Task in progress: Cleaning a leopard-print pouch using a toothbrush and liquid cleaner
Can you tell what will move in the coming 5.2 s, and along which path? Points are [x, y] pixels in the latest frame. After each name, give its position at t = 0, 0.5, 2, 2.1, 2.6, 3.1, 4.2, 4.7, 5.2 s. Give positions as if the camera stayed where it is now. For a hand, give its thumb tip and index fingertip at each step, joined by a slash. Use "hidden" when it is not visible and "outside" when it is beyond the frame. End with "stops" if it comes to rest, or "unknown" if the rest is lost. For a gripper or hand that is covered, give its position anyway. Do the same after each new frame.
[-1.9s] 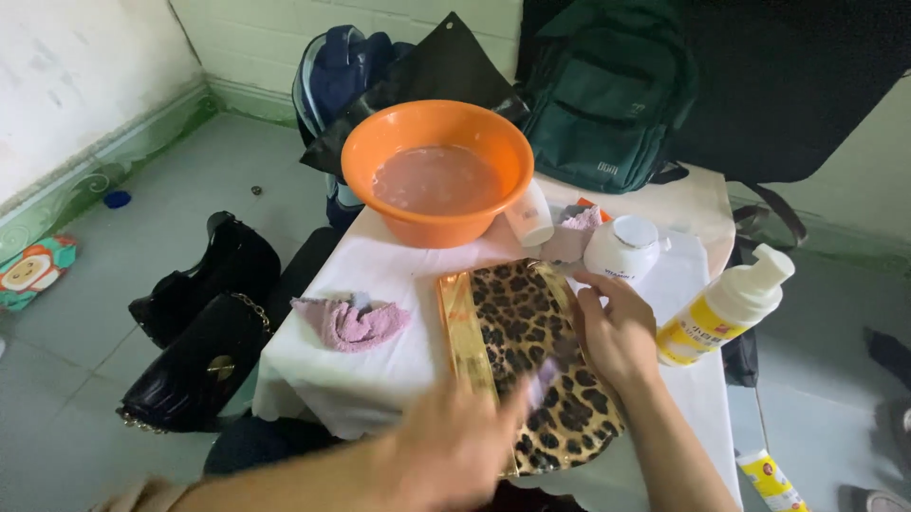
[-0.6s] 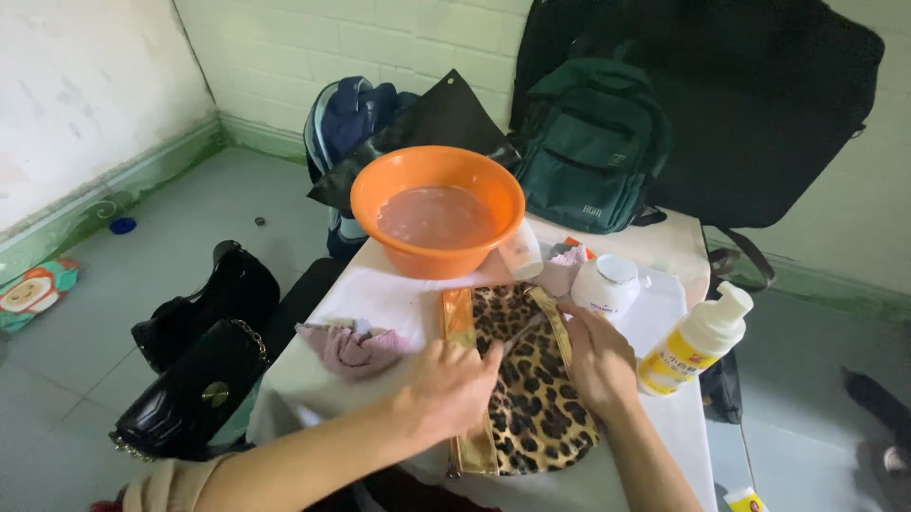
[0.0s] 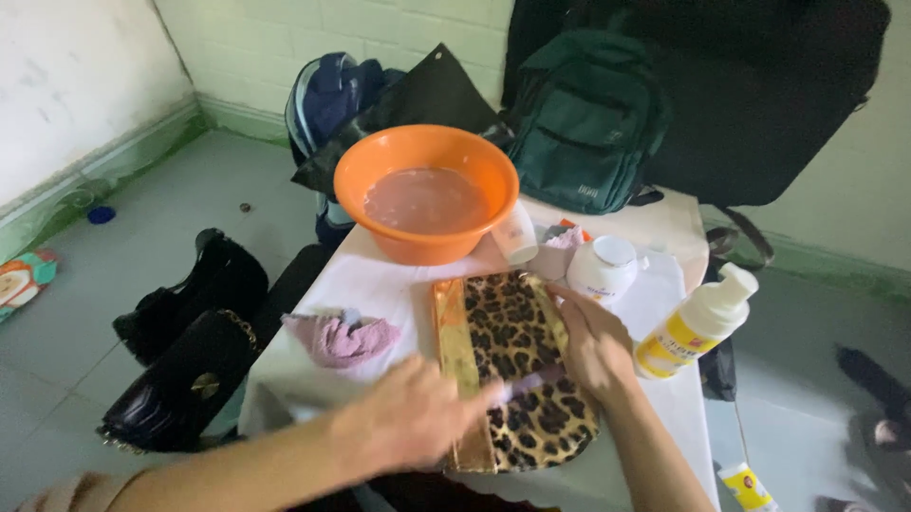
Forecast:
purple and white toothbrush: [495, 394] [467, 333] [441, 352] [472, 424] [447, 359] [479, 460] [394, 337] [396, 451] [375, 358]
left hand: [478, 402]/[498, 378] [447, 334]/[475, 319] [424, 359]/[442, 346] [425, 434]/[475, 406] [403, 386]/[445, 346] [430, 478]/[475, 443] [381, 349]/[391, 327] [352, 457]/[392, 442] [345, 373]/[376, 352]
right hand: [568, 304]/[550, 292] [570, 312]/[547, 291] [551, 325]/[538, 290] [548, 323]/[533, 287] [550, 332]/[539, 298] [548, 331]/[537, 298] stops

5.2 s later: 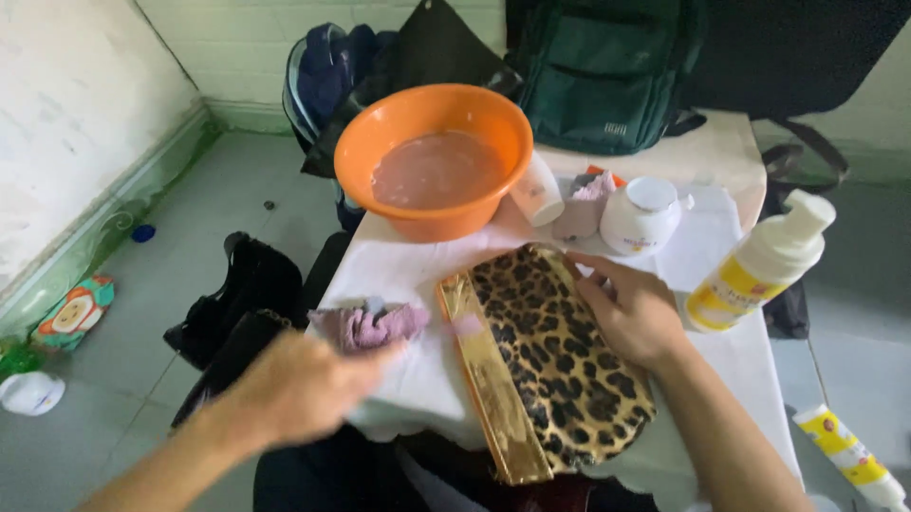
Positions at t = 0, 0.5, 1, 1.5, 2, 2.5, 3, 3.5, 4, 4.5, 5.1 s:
purple and white toothbrush: [400, 347] [410, 324] [409, 331] [400, 305] [396, 334] [434, 412] [441, 434] [429, 457] [423, 433] [428, 439] [437, 418]
left hand: [370, 366]/[401, 340] [389, 337]/[401, 327] [388, 341]/[415, 324] [379, 321]/[408, 294] [371, 346]/[400, 322] [401, 424]/[431, 392] [387, 459]/[436, 418] [381, 474]/[420, 441] [377, 462]/[412, 420] [382, 477]/[419, 422] [401, 431]/[429, 387]

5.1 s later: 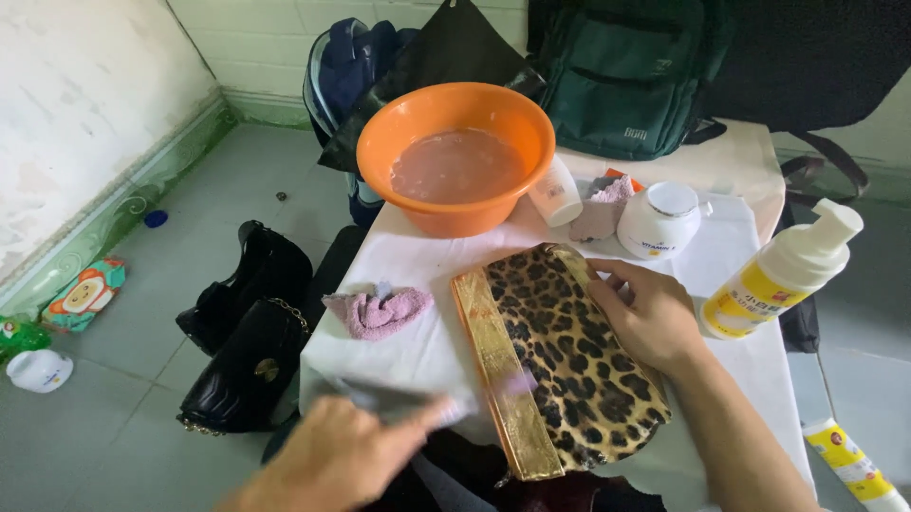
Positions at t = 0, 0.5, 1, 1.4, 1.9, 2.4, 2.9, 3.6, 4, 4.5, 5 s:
purple and white toothbrush: [451, 410] [424, 390] [458, 410] [457, 362] [465, 381] [497, 468] [558, 479] [519, 463] [457, 385] [484, 465] [464, 428]
left hand: [415, 421]/[444, 378] [397, 413]/[425, 380] [429, 425]/[454, 397] [424, 380]/[463, 338] [422, 407]/[459, 362] [454, 478]/[490, 450] [520, 498]/[543, 461] [478, 474]/[475, 464] [430, 393]/[398, 422] [461, 467]/[421, 469] [442, 438]/[409, 443]

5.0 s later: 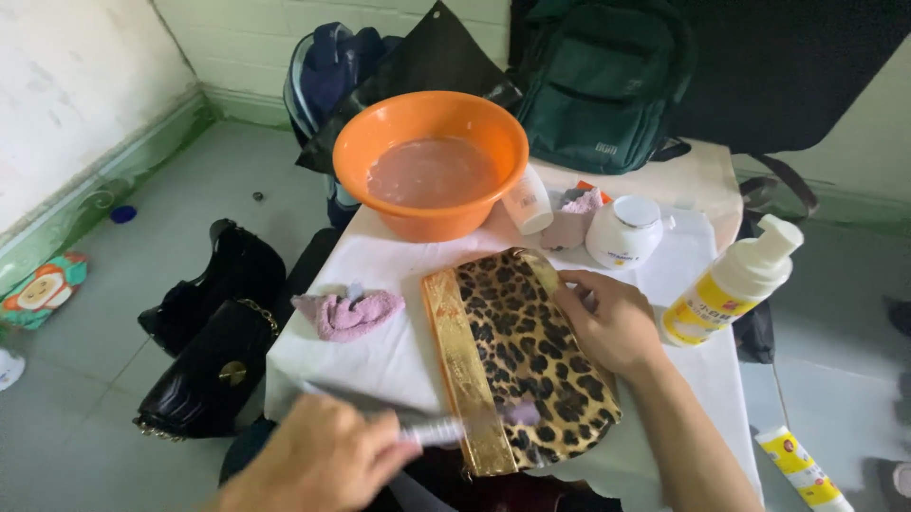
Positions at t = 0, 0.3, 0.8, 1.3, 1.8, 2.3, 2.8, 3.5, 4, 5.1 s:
purple and white toothbrush: [433, 432] [446, 429] [433, 437] [421, 406] [448, 441] [469, 423] [443, 353] [482, 398] [428, 333] [407, 344]
left hand: [410, 442]/[377, 447] [423, 438]/[390, 440] [410, 444]/[373, 444] [396, 413]/[362, 420] [430, 453]/[392, 449] [452, 442]/[410, 452] [422, 370]/[395, 389] [460, 407]/[426, 420] [405, 349]/[376, 343] [378, 368]/[355, 377]
right hand: [562, 297]/[562, 283] [561, 296]/[558, 280] [558, 299]/[559, 284] [560, 299]/[560, 283] [563, 298]/[559, 282] [561, 298]/[558, 283] [558, 294]/[555, 278] [577, 282]/[558, 274] [570, 285]/[554, 281] [569, 292]/[559, 289]

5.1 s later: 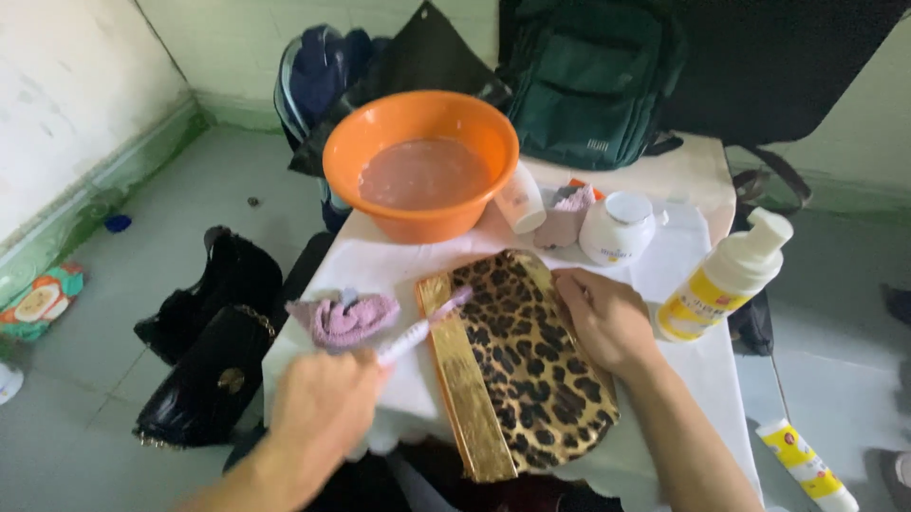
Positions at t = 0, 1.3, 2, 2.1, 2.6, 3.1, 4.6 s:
purple and white toothbrush: [404, 341] [427, 360] [440, 454] [440, 485] [413, 334] [454, 390] [521, 432]
left hand: [376, 366]/[353, 376] [376, 380]/[421, 335] [405, 459]/[414, 448] [396, 477]/[420, 461] [365, 353]/[410, 320] [413, 411]/[464, 375] [487, 472]/[517, 424]

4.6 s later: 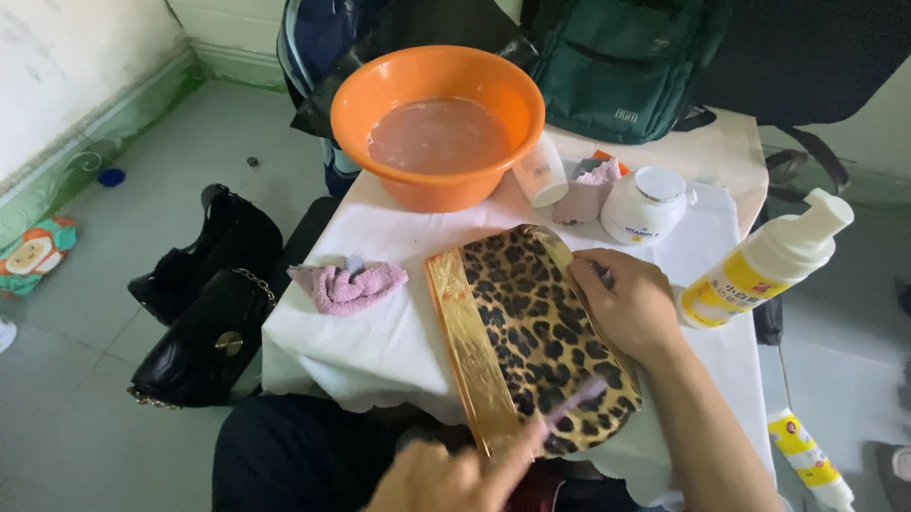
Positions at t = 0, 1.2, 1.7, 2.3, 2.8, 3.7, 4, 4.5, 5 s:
purple and white toothbrush: [539, 427] [498, 412] [514, 391] [551, 423] [500, 356] [474, 374] [456, 386] [437, 328] [486, 400]
left hand: [502, 468]/[535, 419] [446, 468]/[495, 389] [473, 434]/[510, 372] [510, 470]/[548, 408] [467, 375]/[507, 331] [421, 416]/[474, 350] [388, 431]/[463, 362] [395, 356]/[433, 304] [432, 446]/[483, 382]

